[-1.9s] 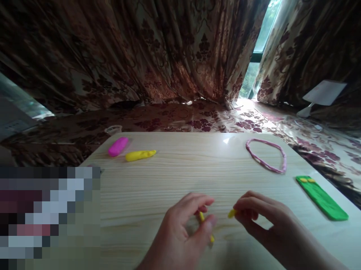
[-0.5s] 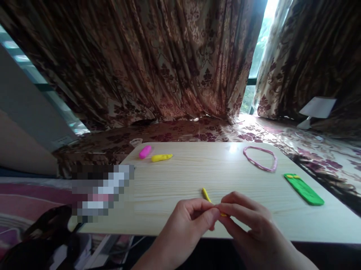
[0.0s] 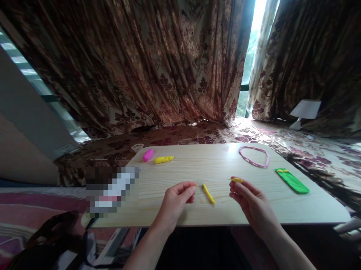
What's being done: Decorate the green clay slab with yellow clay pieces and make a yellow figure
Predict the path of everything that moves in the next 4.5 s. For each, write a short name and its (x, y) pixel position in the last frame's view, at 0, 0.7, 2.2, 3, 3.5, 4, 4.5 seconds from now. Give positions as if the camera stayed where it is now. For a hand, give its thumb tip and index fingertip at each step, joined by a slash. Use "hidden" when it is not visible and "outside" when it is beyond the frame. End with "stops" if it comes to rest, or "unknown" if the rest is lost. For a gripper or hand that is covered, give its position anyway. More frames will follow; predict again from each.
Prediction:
thin yellow clay strip: (236, 180) (208, 196) (212, 200) (215, 208) hidden hidden hidden
left hand: (196, 184)/(197, 185) (206, 193)/(216, 190) (210, 198)/(216, 200) (213, 201)/(217, 203) (190, 192)/(210, 179) (184, 185)/(203, 174) (189, 193)/(207, 182)
right hand: (234, 184)/(228, 181) (212, 196)/(205, 190) (219, 204)/(211, 195) (223, 186)/(209, 187) (187, 224)/(184, 189) (184, 209)/(188, 175) (190, 187)/(190, 168)

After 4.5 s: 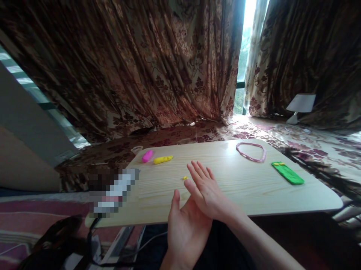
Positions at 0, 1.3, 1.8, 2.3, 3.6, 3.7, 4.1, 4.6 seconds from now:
thin yellow clay strip: hidden hidden hidden (208, 196) (208, 187) (206, 182) (202, 172) (200, 172)
left hand: (186, 188)/(203, 176) (177, 183)/(198, 172) (195, 187)/(212, 182) (210, 199)/(215, 195) (203, 189)/(205, 187) (202, 184)/(204, 182) (199, 174)/(202, 175) (196, 176)/(198, 173)
right hand: (187, 182)/(187, 164) (179, 190)/(182, 165) (199, 163)/(197, 156) (214, 192)/(204, 190) (214, 186)/(208, 186) (213, 182)/(207, 181) (208, 171)/(203, 173) (208, 184)/(212, 183)

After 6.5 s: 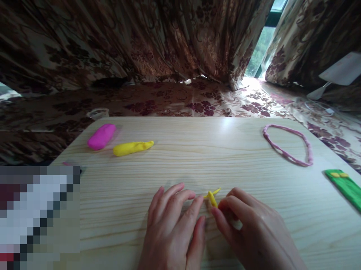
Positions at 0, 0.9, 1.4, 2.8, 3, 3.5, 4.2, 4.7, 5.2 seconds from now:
thick yellow clay stick: (214, 204) (221, 214) (220, 216) (218, 214) (217, 214) (217, 211) (221, 227) (232, 248) (212, 248)
thin yellow clay strip: (213, 194) (214, 193) (215, 194) (214, 193) (215, 193) (214, 193) (206, 210) hidden hidden
left hand: (196, 217)/(205, 199) (203, 214)/(210, 200) (203, 216)/(212, 202) (210, 217)/(218, 196) (209, 217)/(217, 194) (210, 236)/(223, 217) (217, 225)/(229, 208) (242, 256)/(251, 258) (247, 245)/(258, 261)
right hand: (217, 208)/(225, 220) (225, 201)/(223, 210) (227, 201)/(224, 208) (238, 205)/(228, 205) (239, 207)/(228, 205) (247, 219)/(231, 209) (232, 234)/(231, 237) (263, 259)/(248, 253) (265, 258)/outside

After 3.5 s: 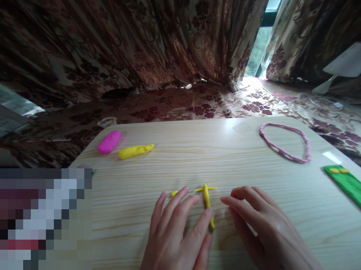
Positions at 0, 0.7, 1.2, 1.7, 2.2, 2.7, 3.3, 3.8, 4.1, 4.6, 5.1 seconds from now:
thick yellow clay stick: (208, 205) (211, 219) (214, 235) (194, 233) (203, 210) (215, 230) (234, 240) (224, 232) (231, 224) (230, 221) (214, 214)
thin yellow clay strip: (206, 189) (198, 204) hidden hidden hidden hidden hidden (202, 236) (201, 228) (200, 214) (198, 202)
short yellow clay chunk: hidden hidden hidden hidden (266, 205) (235, 204) stops
left hand: (201, 227)/(213, 211) (206, 217)/(217, 202) (223, 241)/(232, 244) (224, 230)/(233, 244) (210, 213)/(219, 216) (226, 229)/(236, 232) (235, 243)/(263, 245) (223, 235)/(239, 236) (222, 223)/(240, 224) (217, 218)/(236, 214) unknown
right hand: (236, 213)/(220, 203) (222, 226)/(221, 229) (242, 245)/(225, 237) (241, 242)/(230, 250) (266, 215)/(267, 205) (258, 231)/(251, 220) (250, 235)/(238, 228) (250, 239)/(243, 230) (249, 236)/(242, 228) (243, 230)/(238, 224) (226, 239)/(225, 232)

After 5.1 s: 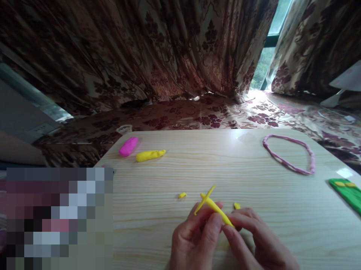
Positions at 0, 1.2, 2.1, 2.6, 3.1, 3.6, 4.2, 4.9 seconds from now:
thick yellow clay stick: (218, 211) (215, 213) (215, 211) (216, 209) (214, 205) (224, 225) (234, 240) (232, 245)
thin yellow clay strip: (205, 200) (216, 202) (217, 196) (217, 197) (218, 199) (224, 207) (231, 215) (227, 214)
right hand: (228, 233)/(227, 225) (247, 226)/(239, 209) (248, 219)/(237, 206) (241, 210)/(234, 202) (229, 204)/(226, 207) (233, 212)/(230, 213) (242, 220)/(236, 219) (244, 225)/(234, 224)

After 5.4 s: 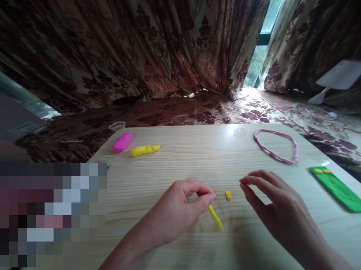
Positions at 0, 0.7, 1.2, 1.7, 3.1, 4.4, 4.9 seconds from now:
thick yellow clay stick: (214, 214) (217, 213) (225, 252) (210, 238) hidden hidden outside
thin yellow clay strip: (214, 197) (210, 190) (224, 213) hidden hidden outside outside
short yellow clay chunk: (228, 195) (229, 196) (237, 239) hidden hidden hidden hidden
left hand: (213, 196)/(218, 203) (212, 190)/(218, 190) (224, 216)/(231, 220) (209, 214)/(213, 220) unknown
right hand: (245, 191)/(239, 187) (237, 200)/(228, 199) (242, 231)/(226, 218) (241, 213)/(229, 206) outside unknown

